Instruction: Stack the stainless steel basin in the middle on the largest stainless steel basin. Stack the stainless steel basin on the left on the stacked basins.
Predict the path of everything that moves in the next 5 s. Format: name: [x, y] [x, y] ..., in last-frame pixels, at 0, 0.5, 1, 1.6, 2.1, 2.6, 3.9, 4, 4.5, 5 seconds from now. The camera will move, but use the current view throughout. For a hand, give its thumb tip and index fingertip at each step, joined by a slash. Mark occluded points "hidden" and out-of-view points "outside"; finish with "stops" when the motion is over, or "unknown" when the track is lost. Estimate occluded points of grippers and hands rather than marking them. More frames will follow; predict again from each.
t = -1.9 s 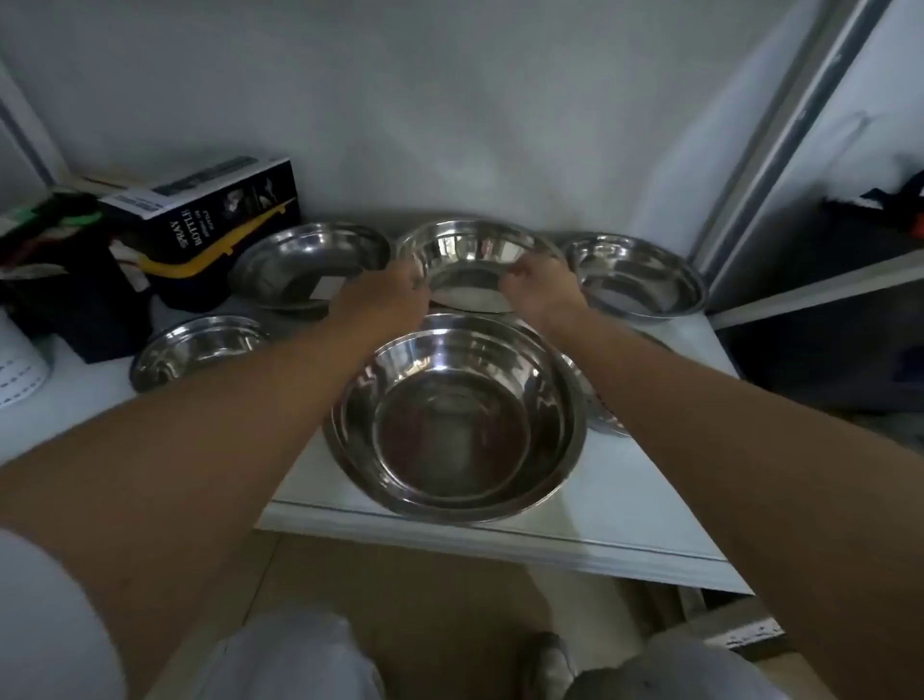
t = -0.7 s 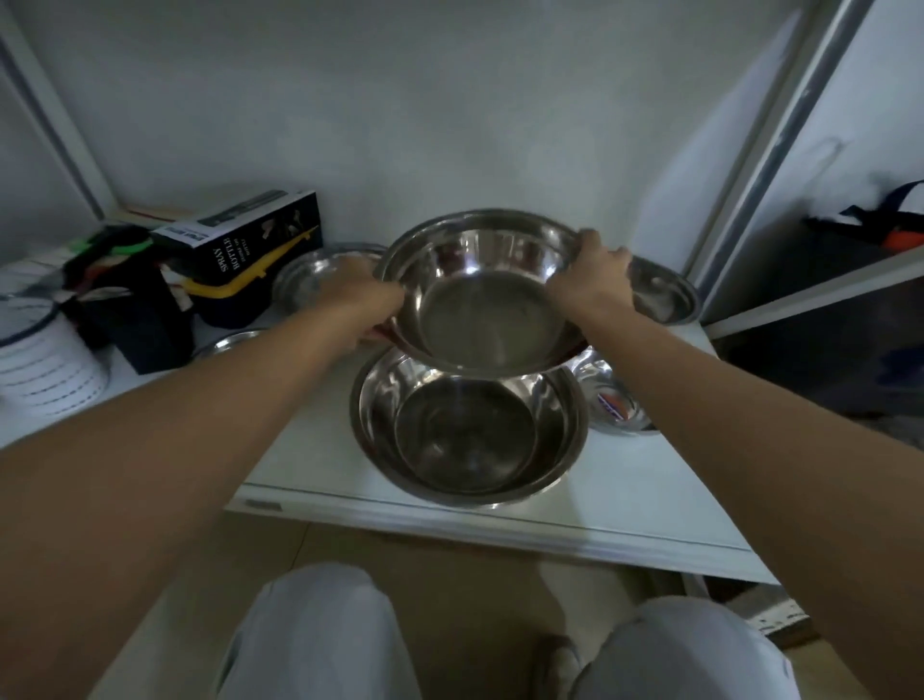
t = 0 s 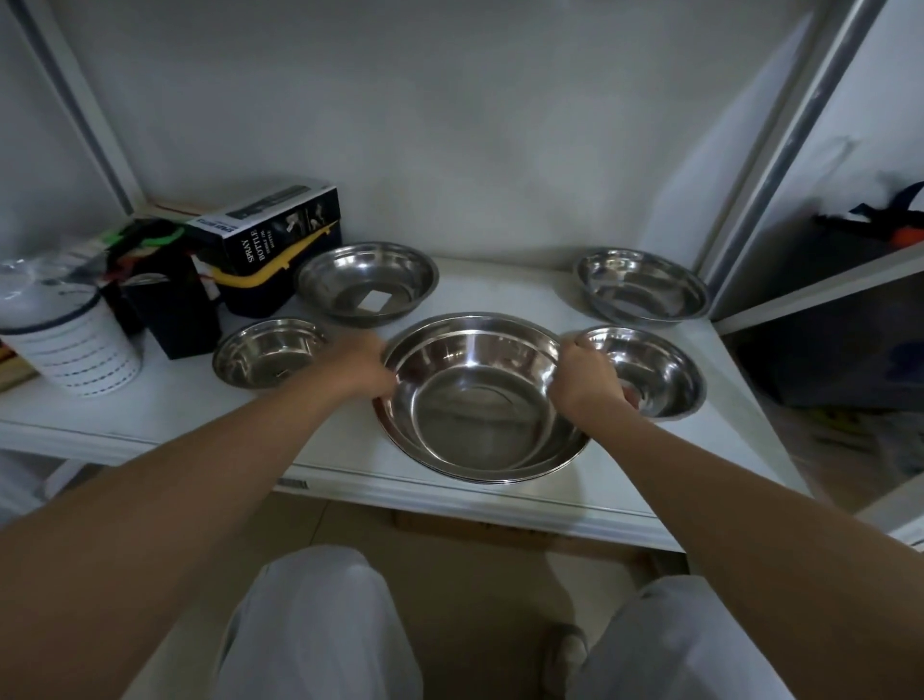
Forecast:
steel basin with white label: [367, 281] [367, 281] [387, 261] [406, 216] [403, 202] [479, 199] [461, 276] [459, 267] [482, 224] [483, 311]
plain medium steel basin: [641, 286] [641, 286] [634, 274] [527, 248] [460, 271] [482, 280] hidden hidden hidden hidden
left hand: [394, 389]/[394, 383] [406, 313]/[401, 303] [391, 306]/[408, 295] [407, 267]/[421, 257] [406, 257]/[418, 245] [470, 259]/[476, 225] [410, 297]/[404, 313] [405, 283]/[400, 303] [419, 243]/[417, 244] [399, 315]/[394, 325]
right hand: [563, 379]/[566, 354] [577, 311]/[572, 293] [599, 310]/[599, 297] [511, 273]/[508, 270] [465, 277]/[468, 292] [547, 228]/[541, 223] [525, 295]/[521, 299] [519, 288]/[516, 291] [557, 235]/[551, 229] [575, 294]/[574, 299]

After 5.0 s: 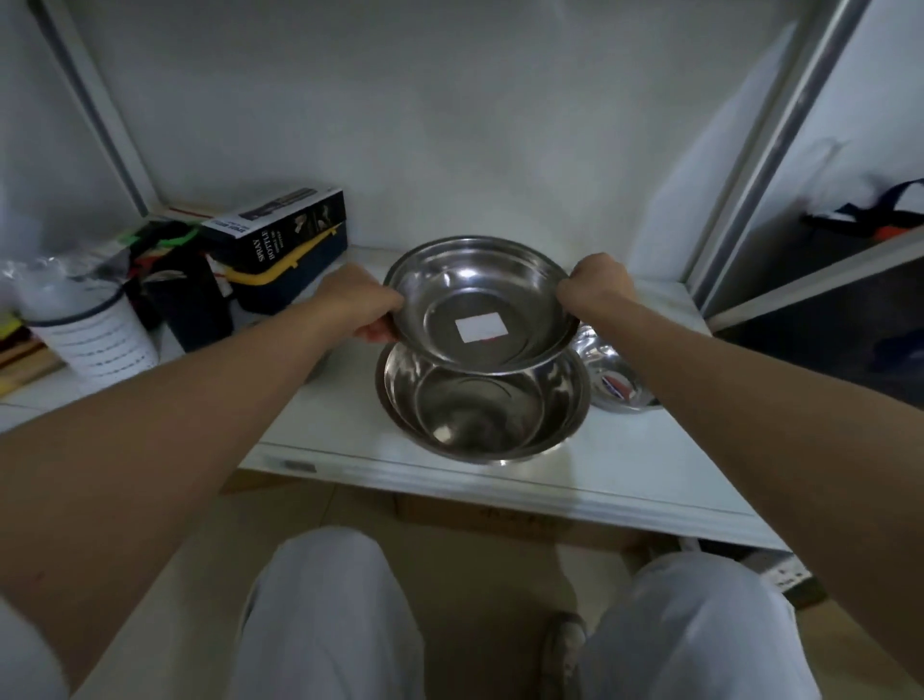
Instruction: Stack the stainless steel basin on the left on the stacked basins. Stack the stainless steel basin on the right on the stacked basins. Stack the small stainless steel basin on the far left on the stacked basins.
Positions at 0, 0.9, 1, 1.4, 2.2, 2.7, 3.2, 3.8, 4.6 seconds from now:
steel basin with white label: [481, 305] [483, 387] stops
small steel basin with red sticker: [621, 369] [621, 369] [621, 369] [625, 365] [645, 291] [485, 314] [479, 377] stops
smallest steel basin: [273, 342] [273, 342] [273, 342] [273, 342] [273, 342] [273, 342] [273, 342] [289, 343] [369, 248]
left hand: [401, 309]/[397, 318] [380, 338]/[369, 355] [354, 322]/[348, 337] [434, 317]/[434, 332] [562, 287]/[561, 268] [407, 309]/[410, 320] [422, 361]/[414, 366] [317, 367]/[314, 358] [339, 274]/[345, 272]
right hand: [567, 289]/[567, 295] [579, 339]/[577, 336] [617, 327]/[611, 330] [676, 343]/[676, 349] [723, 295]/[721, 289] [550, 305]/[545, 314] [530, 358]/[536, 361] [379, 306]/[384, 302] [396, 233]/[403, 230]

